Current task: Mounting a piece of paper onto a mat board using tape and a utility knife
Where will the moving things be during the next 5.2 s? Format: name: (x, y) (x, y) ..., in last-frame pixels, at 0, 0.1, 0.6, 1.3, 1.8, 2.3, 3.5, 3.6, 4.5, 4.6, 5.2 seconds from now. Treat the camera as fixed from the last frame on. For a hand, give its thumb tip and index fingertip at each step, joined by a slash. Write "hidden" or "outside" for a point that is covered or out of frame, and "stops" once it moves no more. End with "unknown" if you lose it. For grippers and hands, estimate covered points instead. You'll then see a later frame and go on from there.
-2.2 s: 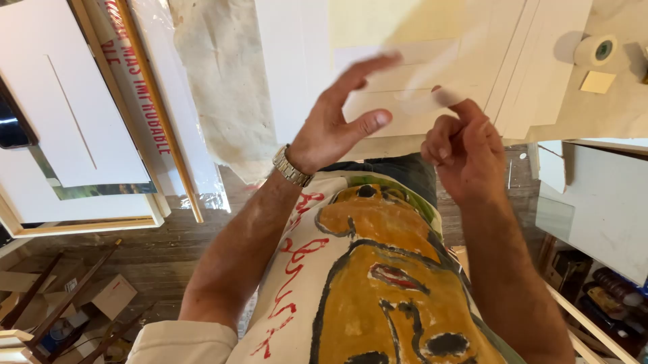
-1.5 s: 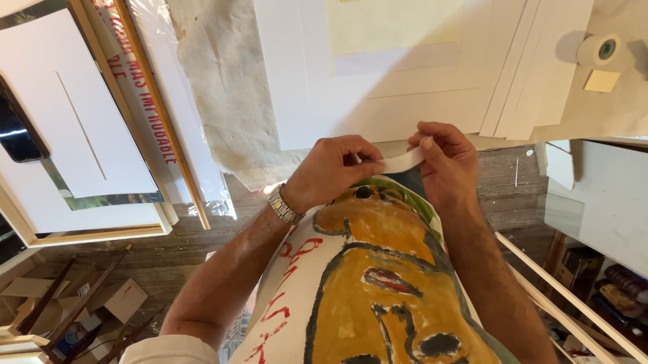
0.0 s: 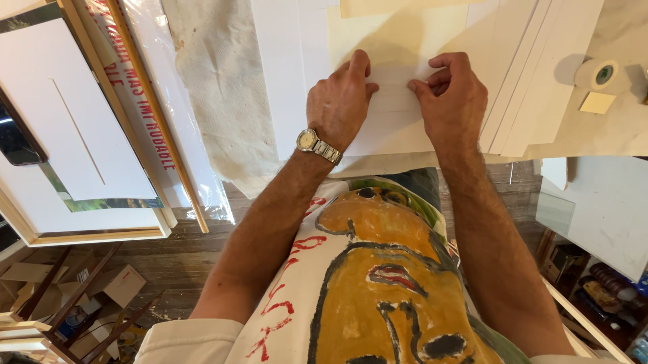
translucent tape piece: (393, 89) (393, 87) (400, 18) stops
white mat board with pale yellow paper: (395, 45) (395, 45) (395, 45) (395, 45) (395, 45) (404, 45) (375, 65) (372, 68) (392, 55) (392, 61) (396, 65)
tan paper strip: (405, 5) (405, 5) (405, 5) (405, 5) (405, 5) (405, 5) (405, 5) (405, 5) (405, 5) (405, 5) (382, 93)
left hand: (374, 86)/(361, 74) (375, 84)/(360, 72) (372, 141)/(377, 126) (346, 135)/(354, 107) (347, 125)/(358, 92) outside (320, 48)/(327, 38) (318, 56)/(324, 46) (376, 143)/(374, 133) (377, 150)/(374, 138) (338, 129)/(339, 113)
right hand: (409, 83)/(433, 67) (410, 82)/(438, 63) (412, 86)/(448, 67) (393, 100)/(406, 50) (430, 99)/(455, 55) (445, 139)/(424, 128) (434, 118)/(443, 104) (434, 123)/(446, 109) outside outside (448, 94)/(453, 80)

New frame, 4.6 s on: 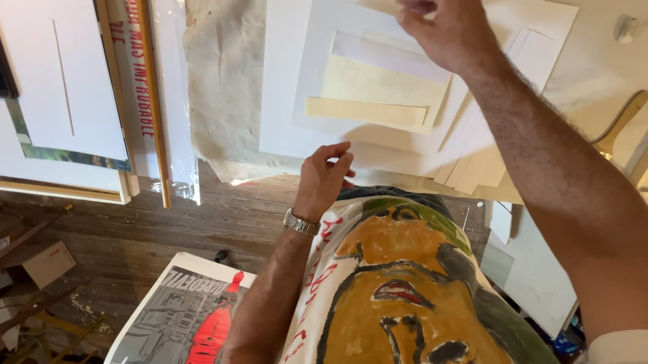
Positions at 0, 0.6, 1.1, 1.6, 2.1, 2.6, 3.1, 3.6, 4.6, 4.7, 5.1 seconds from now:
left hand: (349, 155)/(349, 146) (318, 131)/(323, 117) (314, 126)/(315, 110) (313, 123)/(320, 106) (309, 123)/(320, 110) (310, 122)/(319, 114) (310, 123)/(319, 113) (310, 122)/(319, 112) (311, 122)/(320, 112) (309, 121)/(319, 109) (307, 112)/(317, 105)
right hand: (402, 15)/(407, 9) (418, 122)/(423, 112) (420, 120)/(432, 116) (418, 127)/(430, 121) (416, 127)/(429, 125) (415, 127)/(429, 126) (416, 128)/(428, 127) (416, 127)/(432, 119) (418, 124)/(435, 124) (448, 121)/(460, 123) (526, 166)/(549, 151)

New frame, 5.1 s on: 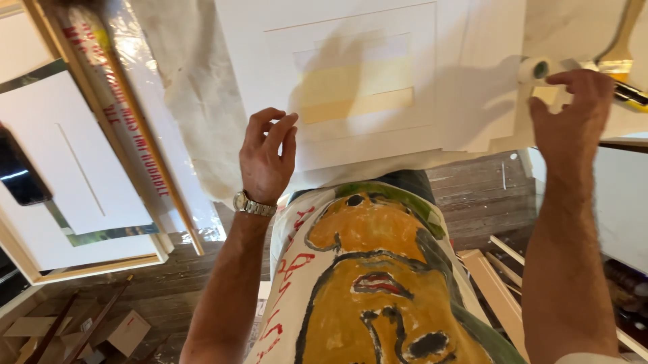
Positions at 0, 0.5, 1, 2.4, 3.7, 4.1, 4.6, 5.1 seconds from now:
white tape roll: (535, 70) (491, 112) (483, 140) (439, 176) (393, 173) (392, 171) (402, 160) (411, 148)
black and yellow utility knife: (630, 95) (630, 95) (630, 95) (630, 95) (630, 95) (630, 95) (610, 97) (461, 146)
translucent tape piece: hidden hidden hidden hidden (433, 152) (421, 151) (422, 133) (428, 110)
left hand: (288, 126)/(294, 116) (465, 141)/(460, 93) (496, 161)/(497, 124) (431, 167)/(436, 165) (414, 174)/(408, 131) (415, 169)/(424, 156) (427, 159)/(430, 132) (430, 150)/(434, 121)
right hand: (533, 102)/(551, 79) (495, 119)/(502, 117) (491, 146)/(490, 143) (438, 184)/(428, 145) (462, 142)/(467, 141) (572, 99)/(590, 80) (591, 117)/(621, 92) (483, 153)/(471, 139)

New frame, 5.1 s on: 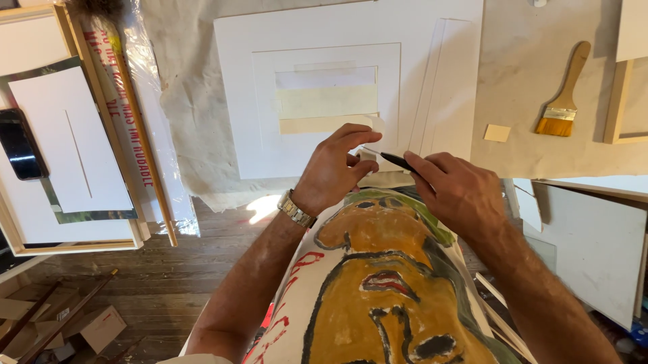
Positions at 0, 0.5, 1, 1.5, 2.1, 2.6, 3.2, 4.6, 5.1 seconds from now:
white tape roll: (362, 162) (367, 159) (366, 159) hidden hidden (483, 99) stops
black and yellow utility knife: (399, 162) (394, 159) (400, 161) (390, 152) (554, 137) stops
translucent tape piece: (374, 127) (377, 122) (381, 113) (382, 107) (510, 91) (465, 184) (345, 178) (317, 132) (319, 131)
left hand: (374, 163)/(379, 138) (376, 159)/(382, 134) (373, 159)/(386, 124) (373, 155)/(387, 120) (475, 114)/(490, 107) (448, 191)/(444, 192) (329, 182)/(336, 171) (304, 134)/(296, 129) (304, 132)/(298, 128)
right hand: (418, 170)/(408, 157) (409, 165)/(405, 155) (417, 173)/(413, 161) (408, 167)/(403, 154) (553, 147)/(570, 128) (471, 193)/(474, 188) (363, 180)/(361, 178) (335, 131)/(342, 132) (336, 129)/(342, 129)

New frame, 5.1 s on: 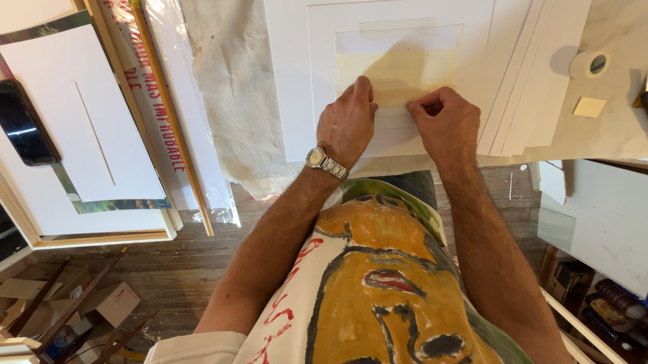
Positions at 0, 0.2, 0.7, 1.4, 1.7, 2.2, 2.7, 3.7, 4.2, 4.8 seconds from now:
white mat board with pale yellow paper: (397, 70) (397, 70) (397, 70) (397, 70) (397, 70) (397, 70) (397, 70) (396, 80) (424, 104) (388, 72)
long white paper strip: (556, 71) (556, 71) (556, 71) (556, 71) (556, 71) (556, 71) (556, 71) (556, 71) (554, 63) (551, 55)
left hand: (372, 108)/(368, 103) (373, 105)/(368, 100) (370, 108)/(353, 98) (334, 111)/(317, 110) (334, 112)/(315, 111) (329, 102)/(314, 105) (358, 15)/outside (300, 90)/(297, 82) (271, 112)/(270, 84) (291, 106)/(285, 91)
right hand: (413, 104)/(419, 104) (411, 103)/(420, 104) (410, 104)/(439, 108) (363, 122)/(379, 87) (368, 120)/(385, 83) (443, 145)/(466, 144) (444, 153)/(454, 135) (482, 108)/(489, 96) (536, 152)/(550, 136) (504, 118)/(535, 109)

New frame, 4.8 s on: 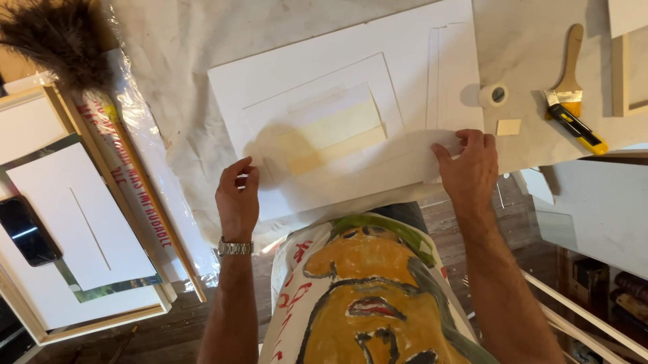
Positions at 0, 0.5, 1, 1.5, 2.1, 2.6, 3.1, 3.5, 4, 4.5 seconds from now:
long white paper strip: (461, 91) (465, 96) (497, 101) (547, 123) (309, 172) (305, 174) (308, 175) (307, 176) (308, 178) (286, 117)
long white paper strip: (444, 91) (449, 96) (468, 97) stops
left hand: (253, 172)/(247, 160) (282, 172)/(275, 160) (297, 173)/(292, 159) (310, 189)/(311, 180) (273, 162)/(272, 153) (257, 137)/(264, 127) (286, 143)/(277, 127) (286, 144)/(278, 128) (283, 143)/(278, 128) (268, 136)/(272, 133)
right hand: (438, 148)/(460, 137) (450, 147)/(479, 135) (473, 142)/(489, 139) (567, 113)/(568, 107) (319, 198)/(325, 205) (323, 204)/(327, 210) (324, 205)/(325, 211) (327, 189)/(319, 179) (320, 170)/(303, 164) (297, 143)/(309, 145)

